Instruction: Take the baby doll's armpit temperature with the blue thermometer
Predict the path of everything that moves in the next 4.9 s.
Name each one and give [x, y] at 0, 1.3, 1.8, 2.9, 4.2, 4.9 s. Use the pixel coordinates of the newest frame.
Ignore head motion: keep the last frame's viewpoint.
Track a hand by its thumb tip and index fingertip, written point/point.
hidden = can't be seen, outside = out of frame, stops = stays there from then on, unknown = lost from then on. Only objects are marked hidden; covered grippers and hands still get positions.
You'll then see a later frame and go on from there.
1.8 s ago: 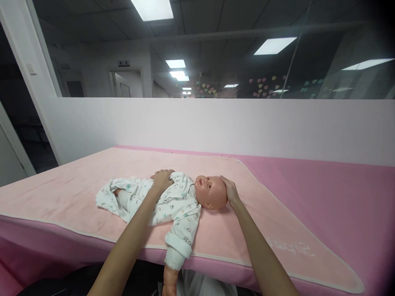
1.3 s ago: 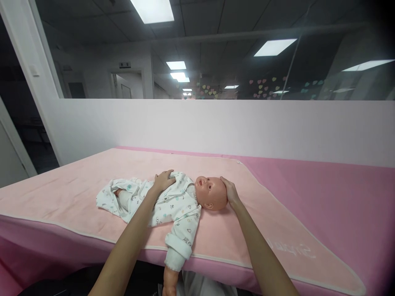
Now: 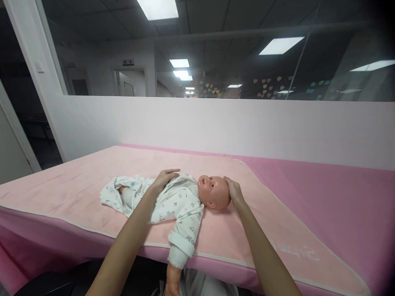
blue-tipped glass thermometer: hidden hidden [189, 166] [188, 167] hidden [210, 216]
left hand: [180, 175]/[180, 171] [177, 168]/[180, 168] [185, 180]/[188, 179] [170, 168]/[174, 168] [183, 179]/[185, 180] [185, 186]/[187, 184]
right hand: [225, 177]/[222, 181] [181, 179]/[178, 179] [203, 161]/[205, 158] [205, 164]/[202, 166] [186, 190]/[185, 192] [185, 190]/[181, 187]

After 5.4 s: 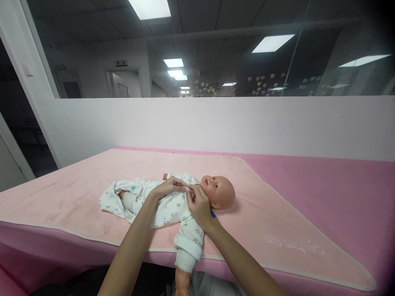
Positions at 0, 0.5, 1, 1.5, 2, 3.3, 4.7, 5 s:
left hand: [186, 191]/[190, 188] [186, 190]/[189, 186] [185, 190]/[189, 183] [187, 189]/[191, 180] [186, 185]/[190, 180] [186, 183]/[189, 180] [171, 194]/[175, 193] [173, 193]/[176, 191]
right hand: [190, 192]/[187, 188] [192, 191]/[186, 187] [191, 191]/[185, 186] [190, 191]/[185, 187] [190, 190]/[186, 186] [191, 190]/[184, 183] [176, 195]/[175, 193] [176, 193]/[174, 191]

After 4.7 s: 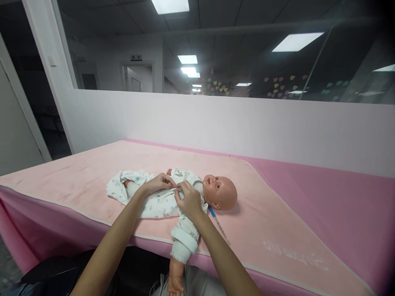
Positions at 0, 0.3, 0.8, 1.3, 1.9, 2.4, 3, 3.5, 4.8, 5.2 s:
left hand: [173, 188]/[177, 188] [175, 188]/[178, 187] [174, 193]/[177, 185] [173, 190]/[181, 181] [175, 186]/[177, 185] [164, 181]/[165, 182] [159, 195]/[161, 194] [157, 195]/[161, 193] [161, 196]/[162, 192] [180, 162]/[184, 172]
right hand: [178, 190]/[177, 189] [178, 189]/[176, 186] [178, 187]/[176, 186] [177, 190]/[176, 186] [177, 189]/[177, 185] [162, 192]/[162, 189] [165, 190]/[165, 190] [165, 189]/[165, 190] [167, 188]/[166, 190] [174, 184]/[169, 184]

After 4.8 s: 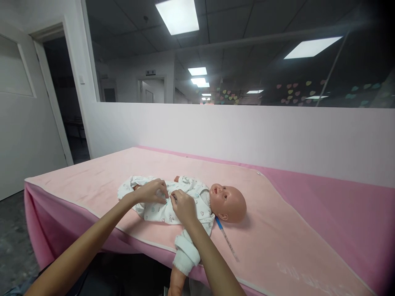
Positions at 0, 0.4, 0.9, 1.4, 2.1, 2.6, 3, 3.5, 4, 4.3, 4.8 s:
blue-tipped glass thermometer: [226, 239] [226, 239] [225, 238] [252, 183] [231, 223] [225, 229] [229, 237] stops
left hand: [168, 202]/[168, 199] [187, 169]/[191, 180] [195, 183]/[196, 189] [194, 183]/[195, 190] [195, 184]/[196, 190] [196, 196]/[198, 197] [194, 194]/[196, 195] [195, 192]/[198, 193] stops
right hand: [173, 195]/[172, 197] [180, 192]/[175, 191] [230, 240]/[230, 245] [264, 181]/[264, 200] [249, 215]/[251, 236] [228, 225]/[226, 230] [194, 193]/[189, 185] [195, 194]/[190, 188] [197, 195]/[190, 187] stops

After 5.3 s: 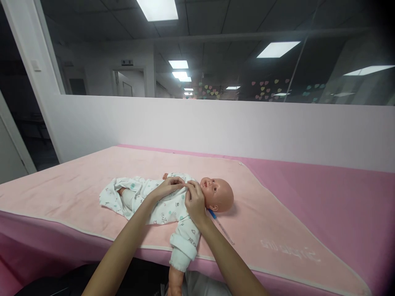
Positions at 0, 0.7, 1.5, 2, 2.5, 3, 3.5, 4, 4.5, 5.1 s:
left hand: [185, 185]/[186, 186] [177, 174]/[177, 178] [172, 196]/[173, 195] [173, 193]/[173, 193] [173, 195]/[175, 193] [172, 197]/[174, 192] [173, 197]/[173, 192] [172, 197]/[173, 192] [172, 197]/[173, 192] [173, 197]/[171, 194]
right hand: [191, 190]/[182, 184] [174, 196]/[171, 191] [174, 195]/[170, 196] [174, 195]/[172, 195] [175, 194]/[176, 193] stops

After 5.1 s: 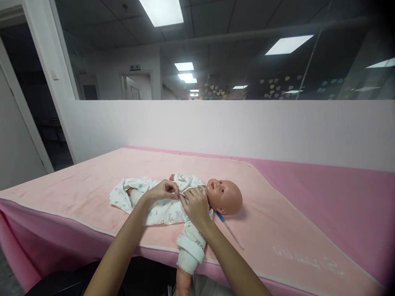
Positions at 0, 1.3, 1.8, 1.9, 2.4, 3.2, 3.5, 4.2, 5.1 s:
blue-tipped glass thermometer: [230, 230] [230, 230] [230, 230] [230, 230] [230, 230] [230, 230] [230, 230] hidden [186, 184]
left hand: [179, 198]/[178, 196] [161, 199]/[163, 197] [163, 193]/[164, 194] [163, 194]/[165, 196] [164, 198]/[166, 197] [162, 198]/[164, 192] [161, 199]/[163, 194] [176, 176]/[176, 179] [189, 176]/[189, 173]
right hand: [182, 194]/[184, 198] [185, 192]/[184, 195] [185, 192]/[184, 195] [185, 191]/[184, 195] [185, 192]/[184, 195] [185, 192]/[184, 196] [185, 192]/[184, 196] [214, 210]/[206, 204] [195, 185]/[191, 186]

